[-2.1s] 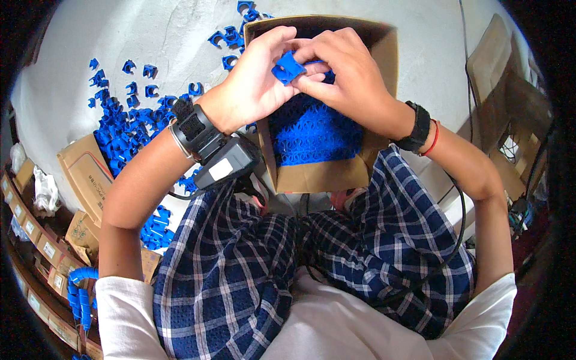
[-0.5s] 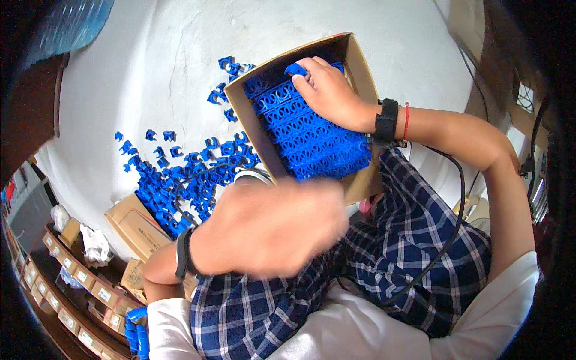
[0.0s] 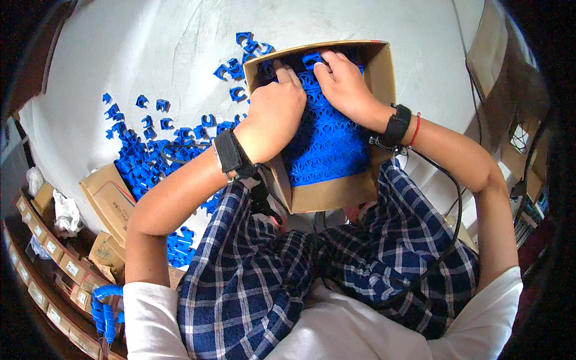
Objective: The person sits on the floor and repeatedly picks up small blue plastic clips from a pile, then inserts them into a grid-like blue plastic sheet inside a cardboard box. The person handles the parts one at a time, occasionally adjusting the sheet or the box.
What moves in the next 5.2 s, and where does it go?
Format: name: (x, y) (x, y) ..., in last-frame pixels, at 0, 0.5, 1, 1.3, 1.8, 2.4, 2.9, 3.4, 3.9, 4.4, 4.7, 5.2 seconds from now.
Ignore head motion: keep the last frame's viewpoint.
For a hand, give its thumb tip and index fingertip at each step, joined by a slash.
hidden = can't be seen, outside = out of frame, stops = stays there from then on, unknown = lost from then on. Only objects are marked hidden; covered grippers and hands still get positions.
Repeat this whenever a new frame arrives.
blue plastic clip: (312, 60) (297, 64) (301, 63) (294, 61) (290, 62) hidden hidden hidden hidden hidden hidden hidden
left hand: (280, 98)/(282, 72) (284, 97)/(282, 77) (289, 94)/(286, 72) (289, 93)/(288, 71) (287, 97)/(287, 71) (289, 104)/(288, 105) (290, 103)/(286, 86) (290, 103)/(285, 85) (290, 99)/(289, 71) (290, 99)/(292, 71) (290, 99)/(293, 69) (289, 103)/(288, 77)
right hand: (316, 63)/(321, 63) (296, 70)/(303, 73) (304, 67)/(314, 75) (295, 66)/(301, 68) (294, 68)/(296, 60) (291, 74)/(296, 69) (293, 69)/(297, 64) (298, 65)/(298, 61) (298, 65)/(297, 60) (300, 62)/(301, 60) (299, 63)/(299, 60) (313, 81)/(296, 68)

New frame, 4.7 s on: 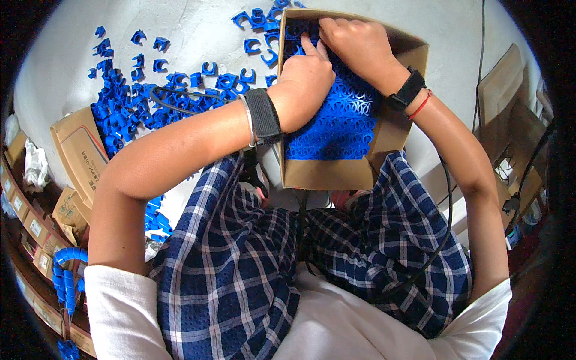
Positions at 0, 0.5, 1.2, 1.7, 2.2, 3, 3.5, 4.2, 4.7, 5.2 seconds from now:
blue plastic clip: hidden hidden hidden hidden hidden (332, 63) (341, 64) (340, 60) (343, 53) (353, 39)
left hand: (308, 66)/(320, 37) (306, 70)/(312, 44) (307, 68)/(316, 38) (308, 66)/(315, 39) (309, 63)/(314, 40) (333, 17)/(362, 50) (348, 56)/(361, 51) (342, 70)/(359, 51) (333, 68)/(343, 41) (329, 78)/(343, 51)
right hand: (329, 33)/(330, 30) (340, 54)/(327, 37) (329, 51)/(323, 36) (324, 47)/(319, 32) (327, 46)/(319, 35) (343, 73)/(346, 52) (344, 66)/(347, 58) (351, 65)/(340, 60) (368, 59)/(348, 56) (367, 49)/(357, 39)

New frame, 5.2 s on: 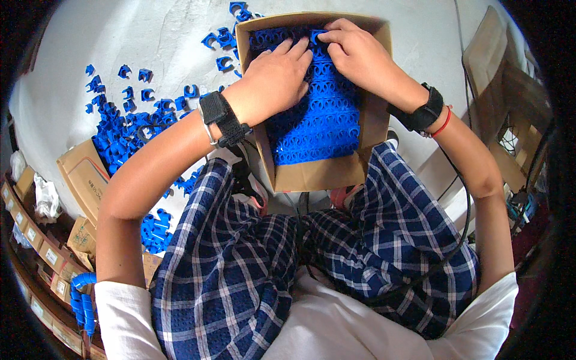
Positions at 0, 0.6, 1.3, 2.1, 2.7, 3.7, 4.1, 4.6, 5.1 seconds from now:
blue plastic clip: (317, 37) (304, 36) hidden hidden hidden hidden hidden hidden hidden
handful of blue plastic clips: (223, 39) (223, 39) (223, 39) (223, 39) (223, 39) (227, 44) (228, 45) (223, 48) (193, 46)
left hand: (302, 80)/(311, 51) (300, 84)/(307, 61) (294, 82)/(300, 64) (297, 79)/(303, 62) (297, 75)/(299, 61) (230, 60)/(238, 24) (231, 60)/(237, 29) (224, 58)/(229, 31) (183, 46)/(192, 33)
right hand: (332, 43)/(322, 36) (312, 46)/(305, 35) (309, 52)/(302, 39) (313, 49)/(302, 34) (316, 48)/(302, 34) (321, 72)/(308, 60) (321, 79)/(310, 68) (323, 84)/(311, 72) (318, 78)/(306, 68)

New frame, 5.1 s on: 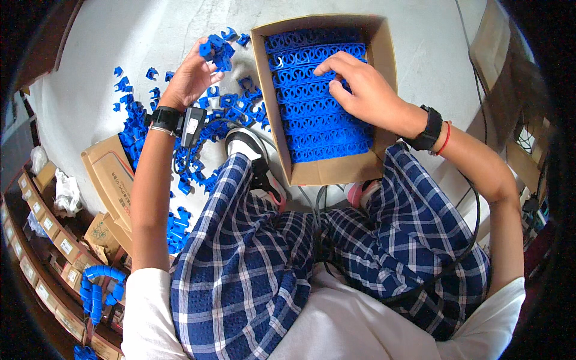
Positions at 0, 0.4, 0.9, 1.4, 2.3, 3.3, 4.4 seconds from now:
handful of blue plastic clips: (217, 52) (254, 67) (278, 65) (280, 64) (288, 72) (285, 71) hidden
blue plastic clip: hidden hidden hidden hidden hidden (327, 56) (341, 45)
left hand: (208, 53)/(216, 40) (214, 58)/(256, 47) (245, 53)/(285, 50) (256, 48)/(277, 48) (274, 35)/(294, 42) (281, 42)/(295, 51) (314, 90)/(316, 73)
right hand: (333, 82)/(322, 72) (280, 85)/(248, 33) (284, 71)/(269, 41) (290, 70)/(279, 42) (286, 91)/(270, 51) (313, 70)/(303, 38) (336, 56)/(344, 38)

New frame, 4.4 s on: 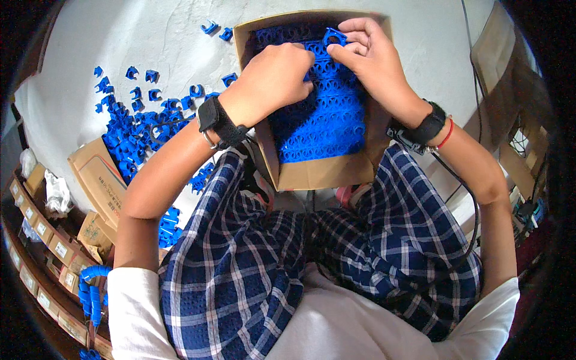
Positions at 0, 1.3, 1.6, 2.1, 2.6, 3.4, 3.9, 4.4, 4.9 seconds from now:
blue plastic clip: (334, 38) (324, 40) (320, 40) (321, 37) hidden hidden hidden hidden hidden
left hand: (304, 85)/(306, 67) (316, 75)/(316, 52) (316, 77)/(315, 55) (315, 79)/(317, 51) (315, 82)/(310, 58) (316, 75)/(313, 59) (316, 77)/(316, 57) (309, 78)/(305, 52) (305, 78)/(304, 53)
right hand: (329, 50)/(338, 30) (334, 40)/(329, 35) (330, 40)/(323, 41) (332, 42)/(326, 37) (320, 42)/(317, 39) (324, 48)/(314, 31) (326, 53)/(313, 31) (325, 55)/(311, 30) (322, 59)/(310, 36)

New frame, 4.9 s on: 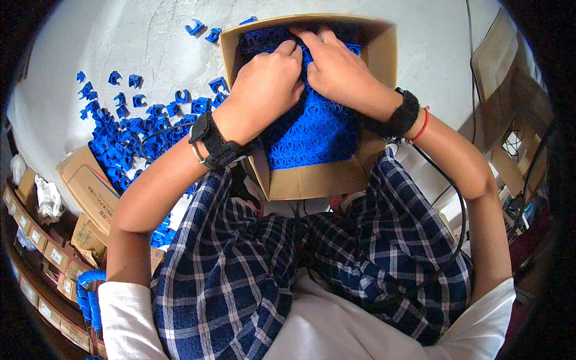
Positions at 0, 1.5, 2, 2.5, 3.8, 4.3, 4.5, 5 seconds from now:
blue plastic clip: hidden hidden hidden hidden hidden (307, 56) (304, 52) (319, 53)
left hand: (295, 82)/(294, 55) (295, 67)/(288, 53) (294, 66)/(287, 55) (295, 67)/(288, 53) (295, 66)/(289, 47) (306, 66)/(303, 43) (313, 64)/(307, 39) (320, 68)/(311, 39)
right hand: (313, 61)/(301, 36) (323, 61)/(312, 31) (319, 62)/(304, 34) (323, 61)/(321, 34) (322, 57)/(317, 31) (325, 53)/(320, 29) (315, 55)/(311, 37) (324, 55)/(317, 45)

